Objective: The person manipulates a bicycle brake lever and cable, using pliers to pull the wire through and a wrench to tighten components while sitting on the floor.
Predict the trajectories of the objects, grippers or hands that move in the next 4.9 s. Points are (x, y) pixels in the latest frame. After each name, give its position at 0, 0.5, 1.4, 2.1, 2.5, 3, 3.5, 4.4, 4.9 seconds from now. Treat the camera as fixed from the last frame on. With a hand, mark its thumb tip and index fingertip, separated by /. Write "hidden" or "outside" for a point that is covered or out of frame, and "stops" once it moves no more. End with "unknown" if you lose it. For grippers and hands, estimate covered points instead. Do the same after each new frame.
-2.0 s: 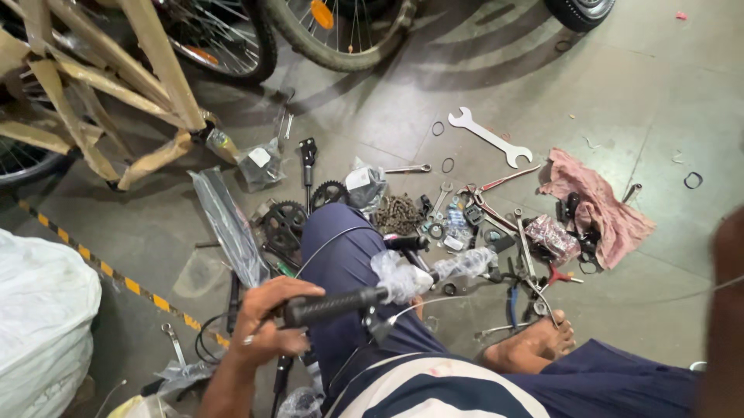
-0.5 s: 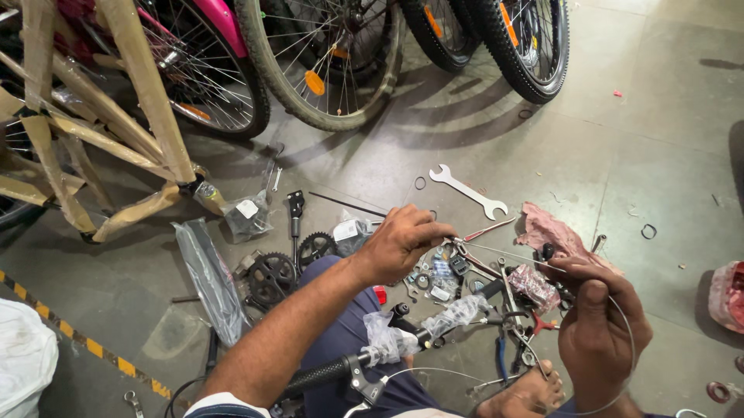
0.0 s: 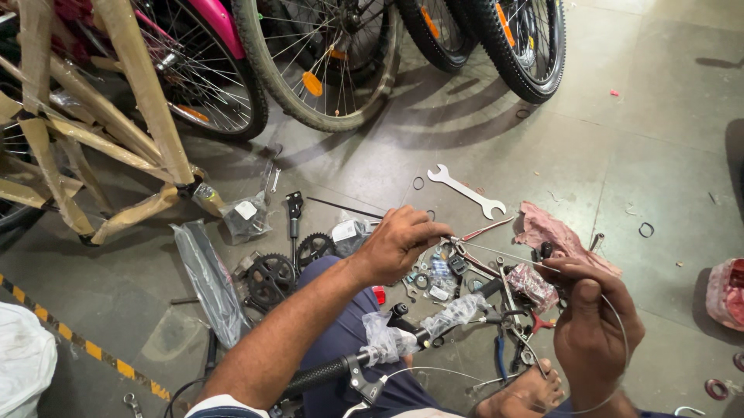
thin silver brake wire: (608, 301) (501, 262) (472, 333) (432, 377) (414, 373) (401, 382) (402, 376) (653, 288) hidden
black brake cable housing: (370, 215) (376, 217) (414, 213) (642, 244) (552, 267) (528, 275) (433, 330) (526, 284) (423, 325)
left hand: (437, 242)/(450, 235) (444, 252)/(459, 244) (454, 274)/(479, 271) (504, 364)/(505, 356) (453, 339)/(447, 337) (465, 332)/(456, 337) (451, 306)/(440, 291) (490, 289)/(499, 285) (429, 366)/(447, 342)
right hand: (588, 283)/(568, 269) (537, 282)/(527, 266) (483, 306)/(477, 303) (600, 254)/(596, 248) (530, 271)/(538, 266) (513, 280)/(521, 283) (424, 332)/(434, 326) (564, 273)/(560, 270) (417, 343)/(409, 312)

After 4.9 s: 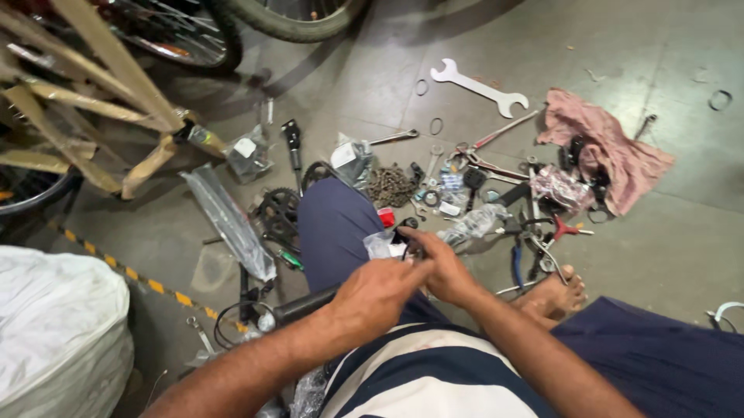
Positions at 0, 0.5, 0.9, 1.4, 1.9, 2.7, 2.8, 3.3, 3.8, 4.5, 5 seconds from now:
black handlebar with bubble wrap and brake levers: (416, 250) (416, 250) (409, 252) (427, 248) (427, 251) (426, 252) (426, 254) (428, 252) (414, 252) (424, 240) (415, 213)
black brake cable housing: (407, 246) (402, 265) (390, 253) (414, 254) (407, 242) (416, 267) (416, 271) (418, 272) (408, 247) (408, 219) (407, 195)
left hand: (403, 288)/(424, 264) (381, 246)/(386, 228) (385, 235)/(395, 227) (386, 242)/(396, 234) (375, 253)/(394, 226) (387, 241)/(386, 210) (380, 241)/(392, 213) (387, 238)/(398, 218) (373, 231)/(379, 213) (400, 280)/(388, 233) (412, 237)/(402, 191)
right hand: (408, 263)/(400, 233) (414, 259)/(406, 249) (394, 262)/(393, 242) (439, 223)/(436, 217) (409, 253)/(406, 250) (417, 230)/(416, 231) (417, 231)/(416, 232) (415, 238)/(415, 240) (425, 243)/(427, 215) (441, 250)/(433, 237) (453, 193)/(425, 167)

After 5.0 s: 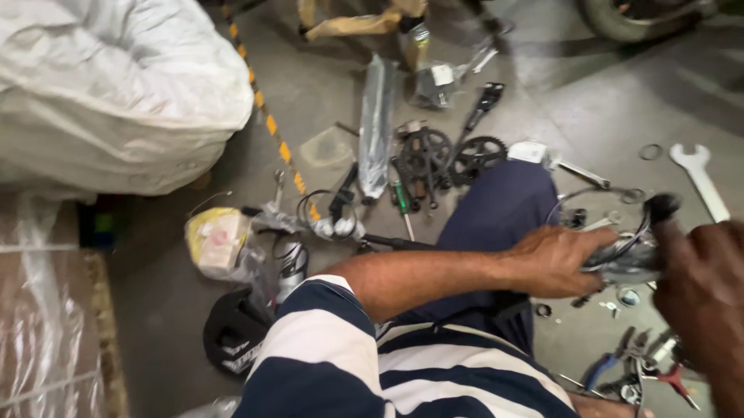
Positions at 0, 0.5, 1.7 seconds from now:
black handlebar with bubble wrap and brake levers: (610, 265) (337, 139) (293, 248)
left hand: (601, 285)/(621, 239) (348, 148)/(336, 129) (301, 252)/(278, 238)
right hand: (673, 280)/(665, 237) (642, 270)/(657, 251) (590, 353)/(601, 346)

